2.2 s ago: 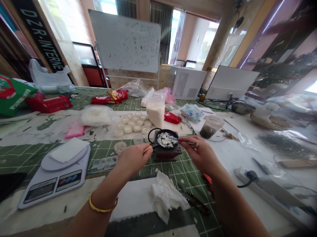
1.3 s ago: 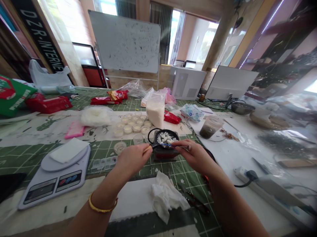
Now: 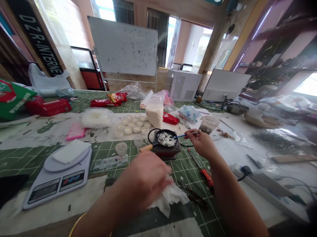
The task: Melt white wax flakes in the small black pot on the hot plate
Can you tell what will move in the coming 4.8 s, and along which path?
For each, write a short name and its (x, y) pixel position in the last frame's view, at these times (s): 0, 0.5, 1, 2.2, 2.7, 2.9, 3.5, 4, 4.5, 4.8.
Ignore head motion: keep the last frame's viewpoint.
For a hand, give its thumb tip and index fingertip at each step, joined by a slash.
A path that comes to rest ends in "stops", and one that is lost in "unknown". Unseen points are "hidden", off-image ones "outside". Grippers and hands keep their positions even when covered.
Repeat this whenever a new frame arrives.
blue-tipped metal stirring spatula: (186, 135) (185, 143) (188, 141) (181, 143) (177, 146) (178, 145) (186, 144) (178, 148) (179, 146) (180, 145)
left hand: (165, 191)/(171, 184) (146, 149)/(145, 145) (150, 144)/(149, 142) (150, 151)/(148, 147) stops
right hand: (187, 133)/(184, 135) (187, 141)/(184, 141) (190, 141)/(187, 141) (186, 147)/(182, 144) (181, 152)/(176, 147) (183, 150)/(178, 145) (186, 149)/(182, 144) (182, 152)/(177, 147) (183, 150)/(178, 146) (185, 150)/(181, 146)

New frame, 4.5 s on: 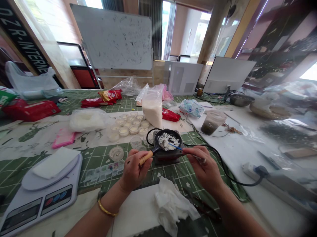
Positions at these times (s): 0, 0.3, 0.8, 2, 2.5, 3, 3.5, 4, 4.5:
blue-tipped metal stirring spatula: (184, 150) (185, 150) (188, 148) (189, 146) (191, 147) (189, 150) (197, 147) (182, 152) (184, 150)
right hand: (189, 156)/(184, 151) (193, 155)/(187, 151) (194, 152)/(189, 148) (192, 153)/(187, 146) (194, 155)/(190, 149) (196, 153)/(191, 149) (200, 152)/(198, 147) (189, 161)/(183, 154) (190, 158)/(184, 152)

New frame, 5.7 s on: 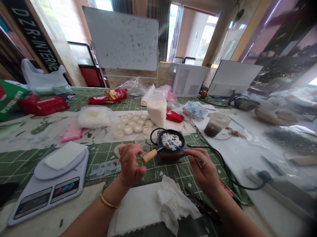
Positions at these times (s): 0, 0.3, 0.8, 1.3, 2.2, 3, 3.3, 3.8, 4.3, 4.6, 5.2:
blue-tipped metal stirring spatula: (185, 151) (192, 148) (189, 150) (187, 149) (194, 149) (195, 150) (195, 148) (188, 150) (187, 148) (185, 150) (198, 149)
left hand: (145, 169)/(143, 156) (153, 169)/(148, 154) (152, 165)/(148, 154) (153, 156)/(150, 153) stops
right hand: (192, 159)/(186, 152) (195, 156)/(191, 149) (193, 159)/(188, 152) (192, 156)/(187, 150) (201, 154)/(196, 150) (200, 154)/(196, 150) (197, 153)/(193, 148) (192, 158)/(187, 151) (191, 155)/(187, 147) (193, 157)/(187, 150) (202, 152)/(197, 148)

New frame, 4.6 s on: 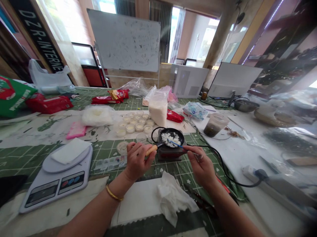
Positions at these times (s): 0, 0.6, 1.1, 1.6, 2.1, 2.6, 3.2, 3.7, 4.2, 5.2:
blue-tipped metal stirring spatula: (184, 147) (196, 146) (191, 144) (193, 146) (186, 148) (190, 147) (195, 144) (193, 146) (190, 146) (186, 146)
left hand: (154, 151)/(153, 148) (154, 151)/(153, 148) (154, 151)/(153, 148) (154, 151)/(154, 149) (154, 151)/(153, 149) (153, 151)/(153, 146) (153, 152)/(153, 144) (153, 152)/(154, 145) (131, 150)/(133, 130) (140, 146)/(143, 146)
right hand: (191, 153)/(186, 147) (201, 149)/(196, 146) (194, 150)/(190, 145) (195, 151)/(191, 146) (193, 154)/(188, 149) (194, 152)/(190, 146) (197, 150)/(193, 144) (197, 151)/(192, 146) (194, 151)/(190, 146) unknown

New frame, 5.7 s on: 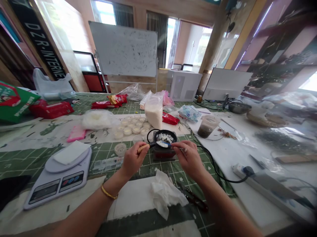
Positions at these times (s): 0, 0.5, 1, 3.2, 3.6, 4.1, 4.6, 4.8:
blue-tipped metal stirring spatula: (174, 146) (176, 142) (177, 134) (173, 136) (177, 134) (179, 139) (176, 136) (171, 133)
left hand: (147, 148)/(146, 146) (149, 151)/(147, 147) (148, 150)/(147, 146) (178, 176)/(189, 216) (114, 148)/(115, 152) (145, 151)/(141, 143) (146, 148)/(142, 152) (146, 147)/(142, 152)
right hand: (179, 147)/(175, 144) (175, 141)/(172, 142) (174, 134)/(172, 136) (177, 136)/(174, 137) (178, 136)/(175, 137) (180, 137)/(177, 139) (174, 136)/(173, 138) (174, 134)/(172, 137)

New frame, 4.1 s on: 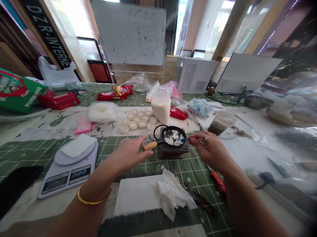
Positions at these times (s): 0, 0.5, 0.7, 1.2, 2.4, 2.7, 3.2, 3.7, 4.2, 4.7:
blue-tipped metal stirring spatula: (191, 138) (187, 135) (182, 132) (185, 138) (181, 136) (180, 137) (188, 136) (185, 134) (178, 134) (185, 139)
left hand: (152, 150)/(148, 140) (153, 146)/(148, 150) (153, 146)/(148, 150) (157, 147)/(152, 137) (154, 141)/(150, 147) (154, 141)/(150, 147) (154, 141)/(149, 148) (157, 142)/(153, 148) (157, 144)/(151, 148) (157, 144)/(150, 149)
right hand: (192, 137)/(188, 138) (186, 135)/(183, 137) (186, 134)/(183, 136) (186, 135)/(183, 137) (182, 134)/(179, 136) (182, 135)/(179, 137) (186, 134)/(182, 136) (185, 136)/(181, 138) (184, 133)/(180, 135) (183, 136)/(180, 139)

